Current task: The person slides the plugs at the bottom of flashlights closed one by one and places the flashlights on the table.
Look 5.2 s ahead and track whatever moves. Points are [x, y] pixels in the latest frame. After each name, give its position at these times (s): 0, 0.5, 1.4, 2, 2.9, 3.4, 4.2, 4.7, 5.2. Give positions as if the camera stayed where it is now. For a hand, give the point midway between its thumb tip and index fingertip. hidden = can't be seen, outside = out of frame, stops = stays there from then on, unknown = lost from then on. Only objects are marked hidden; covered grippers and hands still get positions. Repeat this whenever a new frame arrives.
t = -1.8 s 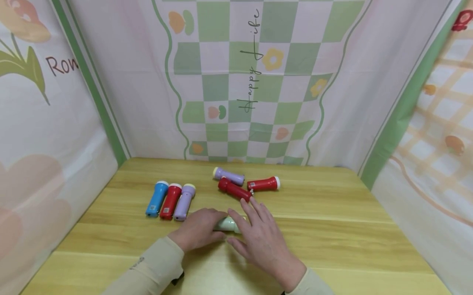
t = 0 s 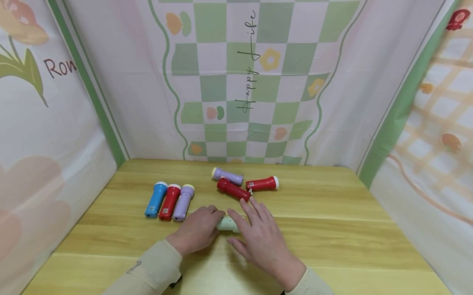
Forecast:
left hand: [231, 221] [233, 221] [239, 221] [239, 221] [242, 217] stops
right hand: [238, 226] [238, 226] [240, 224] [241, 223] [240, 222] [238, 223] [237, 221] [245, 213] [244, 214]

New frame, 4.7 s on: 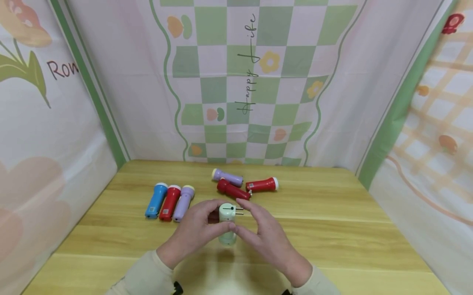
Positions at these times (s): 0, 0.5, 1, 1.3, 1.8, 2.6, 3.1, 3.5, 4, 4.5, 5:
right hand: [245, 213] [244, 214] [242, 217] [242, 218] [242, 218] [242, 220] [241, 222] [240, 222] [239, 222] stops

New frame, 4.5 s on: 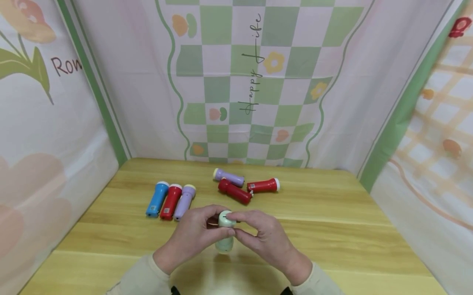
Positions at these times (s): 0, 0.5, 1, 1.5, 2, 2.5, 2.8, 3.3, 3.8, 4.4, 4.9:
pale green flashlight: [225, 231] [225, 232] [224, 233] [224, 233] [222, 235] [221, 235] [221, 234] [221, 233] [222, 229] [207, 208] [200, 199]
left hand: [244, 223] [244, 223] [243, 224] [243, 224] [242, 225] [241, 225] [241, 225] [242, 222] [242, 216] [226, 203] [217, 195]
right hand: [239, 225] [238, 225] [237, 226] [237, 226] [234, 227] [233, 228] [233, 227] [233, 224] [235, 215] [241, 211] [243, 210]

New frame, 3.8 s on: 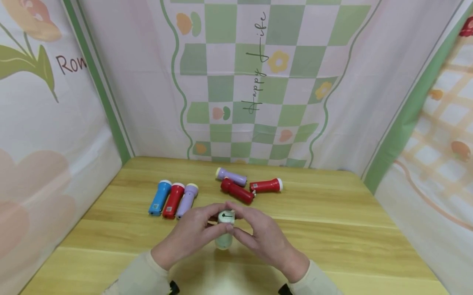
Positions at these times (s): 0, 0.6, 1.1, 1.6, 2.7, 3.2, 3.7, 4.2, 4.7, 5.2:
pale green flashlight: [225, 229] [210, 208] [203, 199] stops
left hand: [244, 217] [229, 203] [219, 195] [220, 201] [221, 213] [219, 217] [215, 218] stops
right hand: [237, 215] [243, 211] [246, 211] [245, 213] [244, 216] [243, 216] [244, 217] [248, 223] [249, 226] [250, 226]

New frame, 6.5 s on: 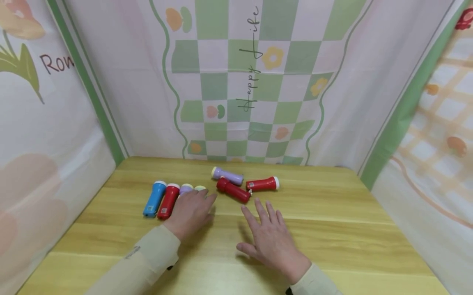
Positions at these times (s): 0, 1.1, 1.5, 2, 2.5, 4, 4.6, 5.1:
all-red flashlight: [233, 190] [233, 190] [234, 190] [234, 190] [231, 195] [234, 204] [235, 211] [236, 214]
left hand: [224, 207] [245, 189] [248, 190] [250, 193] [247, 196] [251, 207] [253, 210] [254, 212]

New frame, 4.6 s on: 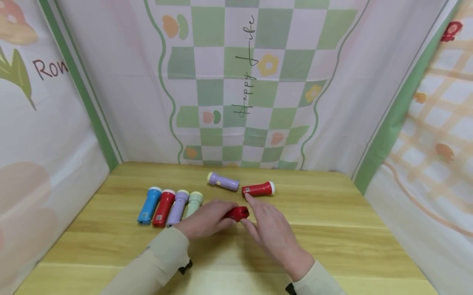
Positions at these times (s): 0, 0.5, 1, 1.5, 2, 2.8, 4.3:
all-red flashlight: [231, 217] [232, 221] [231, 224] [231, 229] [232, 227] [230, 227] [228, 228]
left hand: [249, 216] [250, 218] [249, 221] [252, 226] [250, 223] [248, 217] [246, 220]
right hand: [253, 207] [250, 208] [246, 211] [244, 213] [244, 212] [243, 216] [243, 222]

